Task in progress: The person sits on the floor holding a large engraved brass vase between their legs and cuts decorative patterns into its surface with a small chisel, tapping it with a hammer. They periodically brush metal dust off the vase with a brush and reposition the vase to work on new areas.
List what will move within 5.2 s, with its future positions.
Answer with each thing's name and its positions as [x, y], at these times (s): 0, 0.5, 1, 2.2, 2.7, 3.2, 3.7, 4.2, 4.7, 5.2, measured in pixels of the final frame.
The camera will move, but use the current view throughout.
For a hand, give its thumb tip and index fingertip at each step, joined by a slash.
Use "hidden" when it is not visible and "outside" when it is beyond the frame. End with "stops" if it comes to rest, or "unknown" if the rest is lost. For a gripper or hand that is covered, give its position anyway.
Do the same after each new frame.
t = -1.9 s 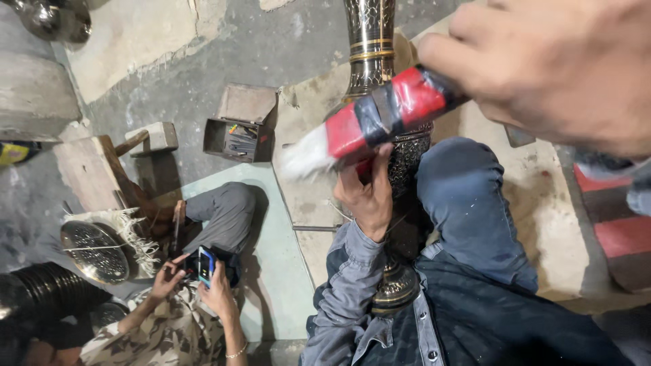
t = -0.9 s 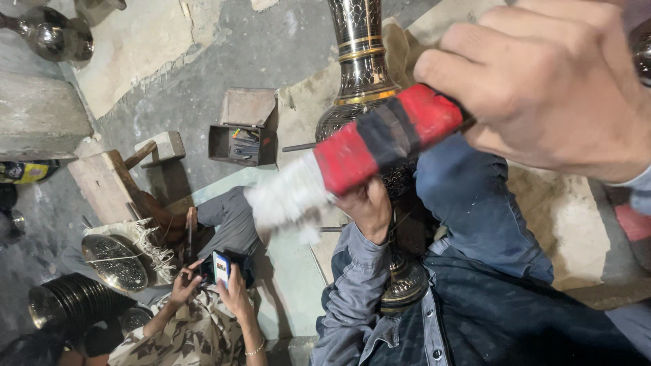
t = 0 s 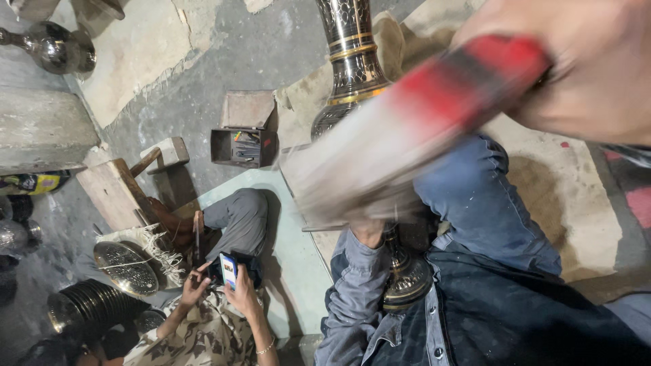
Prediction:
small chisel with red grip: hidden hidden [355, 177] [369, 169] hidden hidden hidden hidden hidden [280, 182]
striking stick wrapped in red, black and white tape: [422, 122] [418, 116] [397, 119] [415, 115] [443, 124] [457, 139] [424, 152] [374, 144] [375, 144] [498, 121]
left hand: [215, 265]/[241, 239] [225, 258]/[254, 238] [230, 256]/[246, 239] [381, 159]/[373, 154] [390, 172]/[375, 164] [383, 178]/[367, 167] [289, 232]/[280, 220] [378, 163]/[366, 156] [371, 165]/[367, 160] [307, 174]/[278, 166]
right hand: [491, 84]/[475, 61] [493, 88]/[498, 65] [487, 84]/[487, 65] [506, 85]/[517, 61] [503, 103]/[511, 75] [489, 95]/[488, 85] [468, 107]/[456, 95] [455, 111]/[439, 97] [437, 101]/[436, 80] [485, 132]/[498, 116]

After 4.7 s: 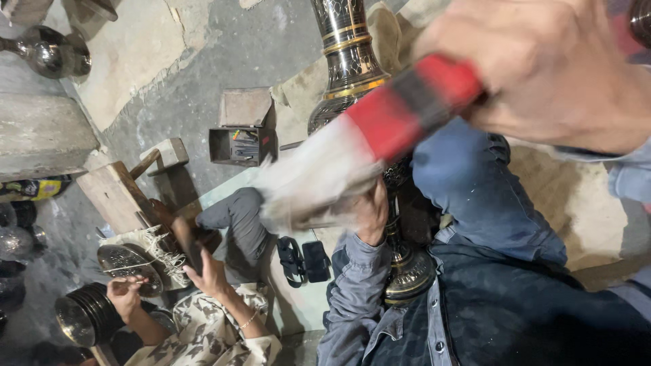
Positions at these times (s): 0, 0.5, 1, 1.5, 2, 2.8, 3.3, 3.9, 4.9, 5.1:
small chisel with red grip: hidden [280, 177] [391, 160] [417, 150] [395, 151] [404, 149] [407, 158] [410, 168] hidden hidden
striking stick wrapped in red, black and white tape: [376, 132] [504, 107] [533, 77] [555, 100] [581, 78] [493, 107] [491, 110] [502, 126] [475, 108] [474, 110]
left hand: [374, 157]/[369, 152] [307, 169]/[277, 161] [402, 168]/[391, 152] [410, 166]/[411, 139] [406, 166]/[400, 144] [400, 165]/[398, 149] [401, 169]/[398, 153] [398, 178]/[409, 157] [399, 176]/[395, 150] [399, 176]/[396, 150]
right hand: [442, 84]/[440, 60] [492, 119]/[505, 102] [500, 118]/[524, 80] [520, 99]/[522, 82] [524, 98]/[520, 89] [501, 110]/[491, 82] [517, 115]/[515, 89] [492, 116]/[508, 98] [499, 114]/[505, 106] [494, 103]/[504, 96]

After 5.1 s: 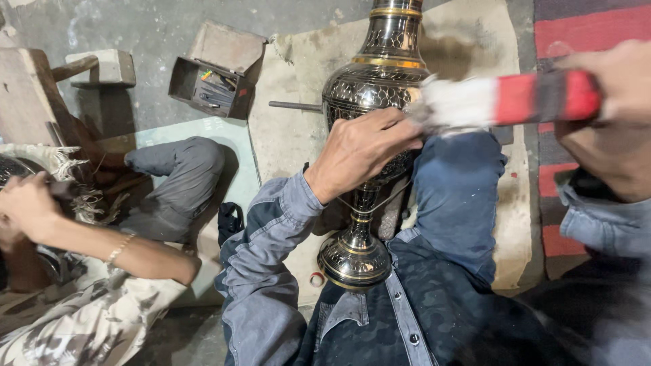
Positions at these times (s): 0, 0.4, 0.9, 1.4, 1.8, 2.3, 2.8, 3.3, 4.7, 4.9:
small chisel with red grip: hidden hidden [436, 132] [427, 141] [428, 162] [427, 145] [427, 142] [430, 146] [400, 116] [403, 109]
striking stick wrapped in red, black and white tape: [512, 100] [504, 104] [604, 107] [583, 124] [507, 165] [600, 130] [556, 117] [617, 124] [520, 80] [630, 89]
left hand: [418, 146]/[431, 113] [413, 146]/[432, 117] [411, 145]/[435, 115] [403, 157]/[429, 126] [396, 156]/[436, 153] [405, 160]/[428, 134] [405, 156]/[430, 132] [404, 153]/[432, 132] [399, 137]/[396, 99] [400, 133]/[400, 94]
right hand: [538, 97]/[548, 93] [539, 91]/[544, 86] [535, 100]/[549, 90] [554, 110]/[570, 102] [519, 129]/[542, 121] [523, 120]/[540, 109] [533, 113]/[552, 107] [552, 113]/[570, 103] [544, 108]/[560, 85] [555, 89]/[585, 55]

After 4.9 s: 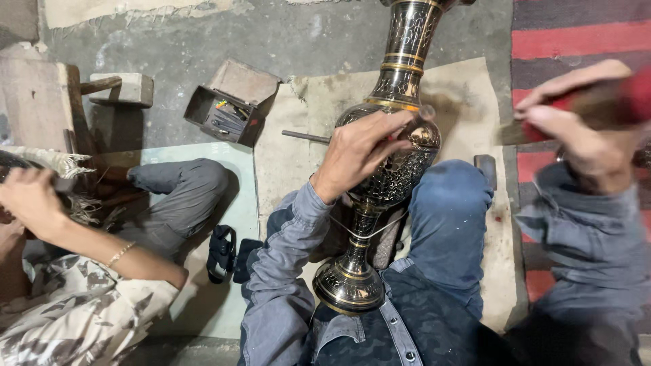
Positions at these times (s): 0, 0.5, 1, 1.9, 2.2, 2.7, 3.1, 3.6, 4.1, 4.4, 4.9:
small chisel with red grip: [411, 124] [414, 124] [404, 128] [410, 115] [399, 110] [371, 120] [378, 124] [363, 138] [364, 137] [377, 123] [383, 121]
striking stick wrapped in red, black and white tape: [590, 107] [516, 87] [488, 93] [523, 80] [517, 79] [546, 65] [484, 55] [433, 79] [424, 68] [524, 41] [489, 66]
left hand: [407, 145]/[410, 110] [406, 145]/[412, 111] [404, 148]/[408, 116] [402, 142]/[412, 107] [405, 137]/[410, 98] [386, 139]/[375, 102] [388, 141]/[378, 108] [386, 141]/[378, 109] [385, 141]/[378, 109] [383, 142]/[378, 106] [384, 141]/[380, 112]
right hand: [535, 107]/[555, 81] [529, 104]/[526, 77] [513, 99]/[523, 78] [525, 89]/[536, 71] [534, 90]/[543, 73] [489, 72]/[502, 49] [484, 76]/[492, 38] [472, 80]/[487, 50] [448, 71]/[457, 46] [450, 76]/[455, 43] [518, 88]/[517, 54]

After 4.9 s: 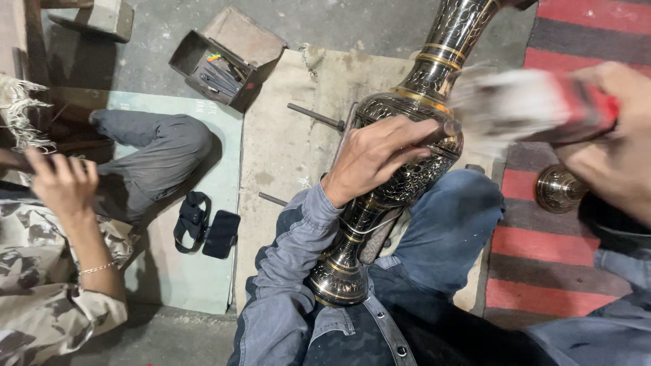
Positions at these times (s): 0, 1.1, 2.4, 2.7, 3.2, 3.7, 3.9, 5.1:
small chisel with red grip: [427, 137] [393, 136] [416, 142] [404, 152] [405, 153] [398, 149] [404, 146] [406, 160]
striking stick wrapped in red, black and white tape: [539, 106] [492, 162] [603, 84] [464, 112] [482, 102] [496, 110] [496, 100] [501, 132]
left hand: [423, 156]/[428, 129] [412, 155]/[403, 123] [420, 155]/[420, 131] [421, 156]/[422, 132] [422, 157]/[422, 129] [422, 153]/[420, 127] [426, 148]/[416, 133] [427, 163]/[424, 146]
right hand: [561, 132]/[570, 102] [450, 181]/[474, 169] [531, 105]/[539, 85] [517, 114]/[528, 86] [520, 118]/[519, 92] [556, 123]/[562, 94] [560, 113]/[573, 83] [570, 149]/[572, 118]

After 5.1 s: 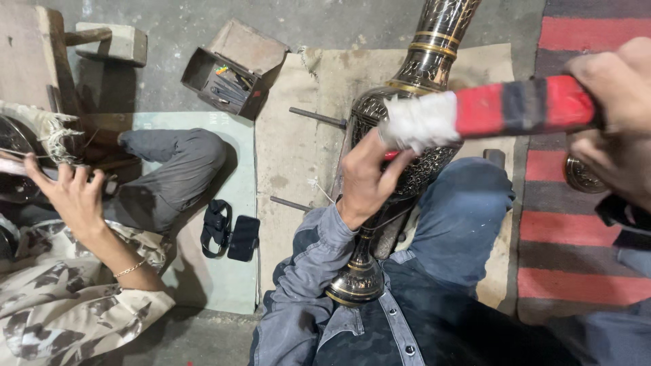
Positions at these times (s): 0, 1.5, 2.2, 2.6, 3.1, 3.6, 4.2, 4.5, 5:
large engraved brass vase: [407, 132] [407, 132] [407, 132] [407, 132] [407, 132] [407, 132] [407, 132] [407, 132] [427, 84]
small chisel with red grip: [392, 153] [379, 159] [384, 160] [385, 157] hidden hidden [280, 211] [303, 248] [322, 204]
striking stick wrapped in red, black and white tape: [491, 111] [412, 96] [410, 102] [406, 102] [436, 118] [441, 96] hidden hidden hidden
left hand: [415, 153]/[407, 135] [397, 156]/[394, 150] [399, 159]/[395, 151] [402, 157]/[396, 141] [390, 168]/[396, 160] [398, 147]/[390, 137] [288, 216]/[284, 207] [298, 249]/[306, 241] [313, 197]/[325, 196]
right hand: [571, 121]/[567, 86] [503, 90]/[481, 47] [494, 89]/[481, 63] [469, 103]/[473, 55] [528, 118]/[517, 75] [554, 111]/[538, 63] [456, 182]/[463, 167] [494, 149]/[480, 116] [509, 73]/[490, 54]

